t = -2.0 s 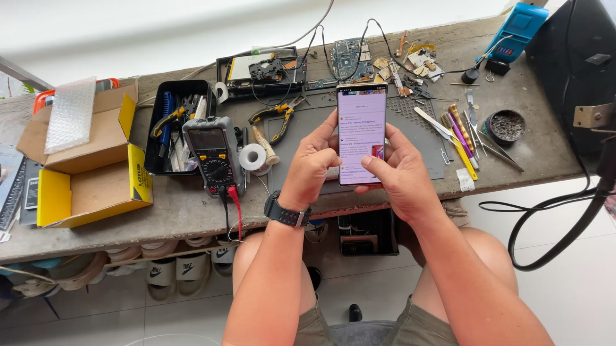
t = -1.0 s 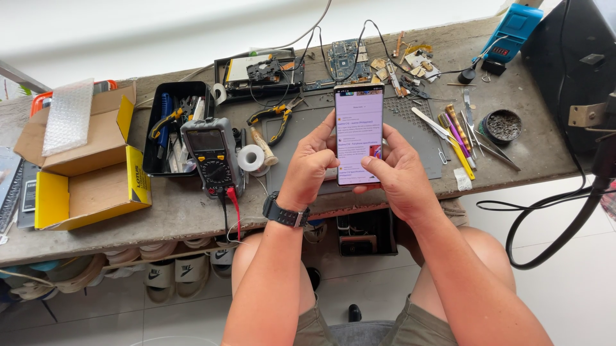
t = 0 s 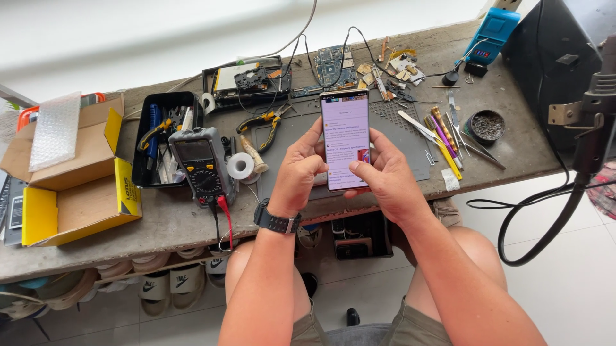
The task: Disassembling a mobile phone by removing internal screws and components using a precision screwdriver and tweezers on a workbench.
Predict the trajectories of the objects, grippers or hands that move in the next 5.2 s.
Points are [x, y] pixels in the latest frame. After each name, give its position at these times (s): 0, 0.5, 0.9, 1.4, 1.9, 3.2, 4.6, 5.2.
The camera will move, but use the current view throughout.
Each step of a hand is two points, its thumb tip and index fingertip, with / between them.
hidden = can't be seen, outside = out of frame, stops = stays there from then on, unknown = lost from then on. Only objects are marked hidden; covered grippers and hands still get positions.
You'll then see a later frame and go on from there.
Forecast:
right hand: [349, 165]/[353, 128] [351, 166]/[353, 128] [349, 166]/[354, 129] [346, 168]/[353, 130] [346, 169]/[353, 130] [340, 170]/[344, 132] [372, 141]/[352, 128] [373, 141]/[352, 128]

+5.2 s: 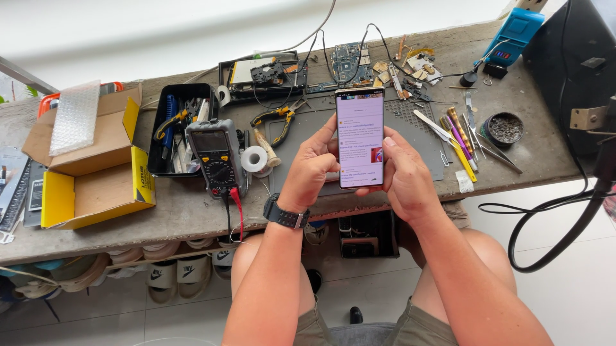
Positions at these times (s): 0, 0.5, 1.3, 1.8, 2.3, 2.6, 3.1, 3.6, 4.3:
large black touchscreen smartphone: [361, 138] [361, 138] [362, 138] [361, 138] [360, 137] [355, 133] [348, 134] [349, 135] [318, 147]
left hand: [339, 167]/[344, 109] [339, 167]/[344, 109] [340, 167]/[346, 110] [341, 166]/[345, 109] [342, 161]/[343, 107] [343, 159]/[334, 107] [343, 152]/[321, 104] [344, 155]/[320, 105] [341, 167]/[302, 109]
right hand: [387, 139]/[367, 125] [387, 139]/[367, 125] [389, 140]/[368, 126] [389, 138]/[368, 123] [395, 134]/[378, 113] [395, 136]/[379, 115] [389, 140]/[374, 126] [389, 140]/[378, 127] [390, 168]/[349, 151]

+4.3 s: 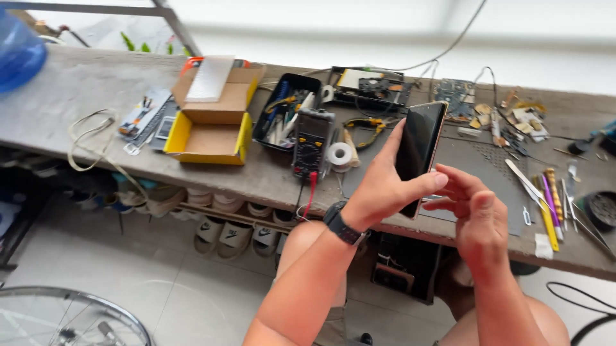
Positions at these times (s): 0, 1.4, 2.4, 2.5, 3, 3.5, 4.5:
large black touchscreen smartphone: [420, 156] [406, 141] [447, 169] [447, 169] [445, 168] [431, 158] [436, 161]
left hand: [441, 177]/[413, 119] [434, 151]/[400, 121] [413, 156]/[432, 135] [413, 156]/[431, 135] [415, 157]/[429, 135] [396, 147]/[413, 126] [420, 179]/[423, 131]
right hand: [487, 195]/[443, 170] [424, 192]/[417, 160] [467, 169]/[444, 167] [470, 168]/[443, 168] [469, 170]/[442, 168] [424, 202]/[447, 154] [449, 187]/[450, 159]

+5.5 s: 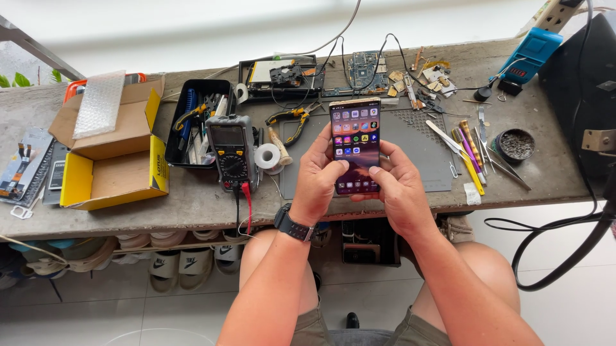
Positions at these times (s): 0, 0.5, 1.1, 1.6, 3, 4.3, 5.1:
large black touchscreen smartphone: [356, 146] [348, 145] [315, 152] [69, 145] [121, 162] stops
left hand: [347, 163]/[336, 118] [356, 156]/[332, 114] [321, 148]/[293, 113] [80, 125]/[69, 122] [378, 183]/[379, 140] [369, 192]/[378, 144] [359, 194]/[365, 150]
right hand: [371, 170]/[368, 142] [370, 171]/[366, 139] [348, 195]/[333, 161] [414, 153]/[386, 144] [438, 140]/[432, 135] [408, 148]/[410, 134] [443, 137]/[441, 134]

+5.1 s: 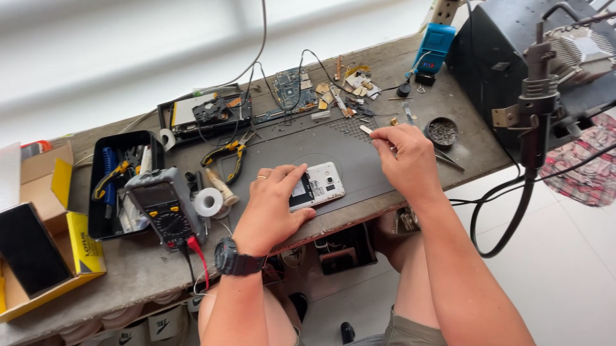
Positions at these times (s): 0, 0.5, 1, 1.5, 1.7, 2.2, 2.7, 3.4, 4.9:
right hand: [375, 138]/[372, 136] [352, 130]/[359, 125] [363, 114]/[358, 114] [355, 95]/[358, 93] [369, 83]/[371, 82] [364, 111]/[367, 119] [362, 103]/[365, 103] [368, 113]/[371, 113] [368, 116]/[367, 95]

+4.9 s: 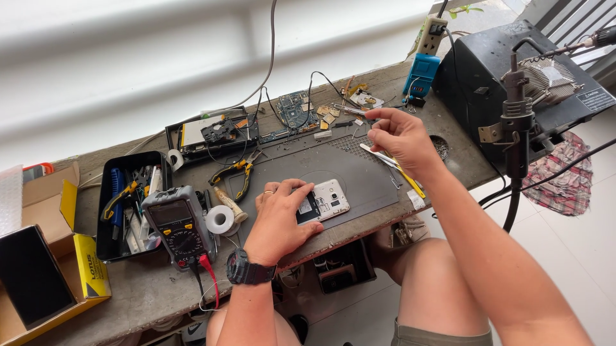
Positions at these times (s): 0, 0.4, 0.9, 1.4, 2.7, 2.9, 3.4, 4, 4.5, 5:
left hand: [320, 229]/[313, 188] [327, 205]/[314, 175] [336, 193]/[334, 188] [333, 191]/[331, 188] [330, 191]/[333, 197] [331, 191]/[335, 198] [331, 190]/[333, 200] [331, 190]/[330, 199] [329, 193]/[328, 199] [331, 192]/[329, 186]
right hand: [369, 135]/[367, 116] [371, 159]/[369, 153] [342, 191]/[342, 183] [340, 192]/[338, 184] [340, 190]/[336, 196] [342, 188]/[341, 196] [340, 191]/[340, 199] [339, 191]/[337, 197] [337, 195]/[335, 198] [387, 114]/[386, 115]

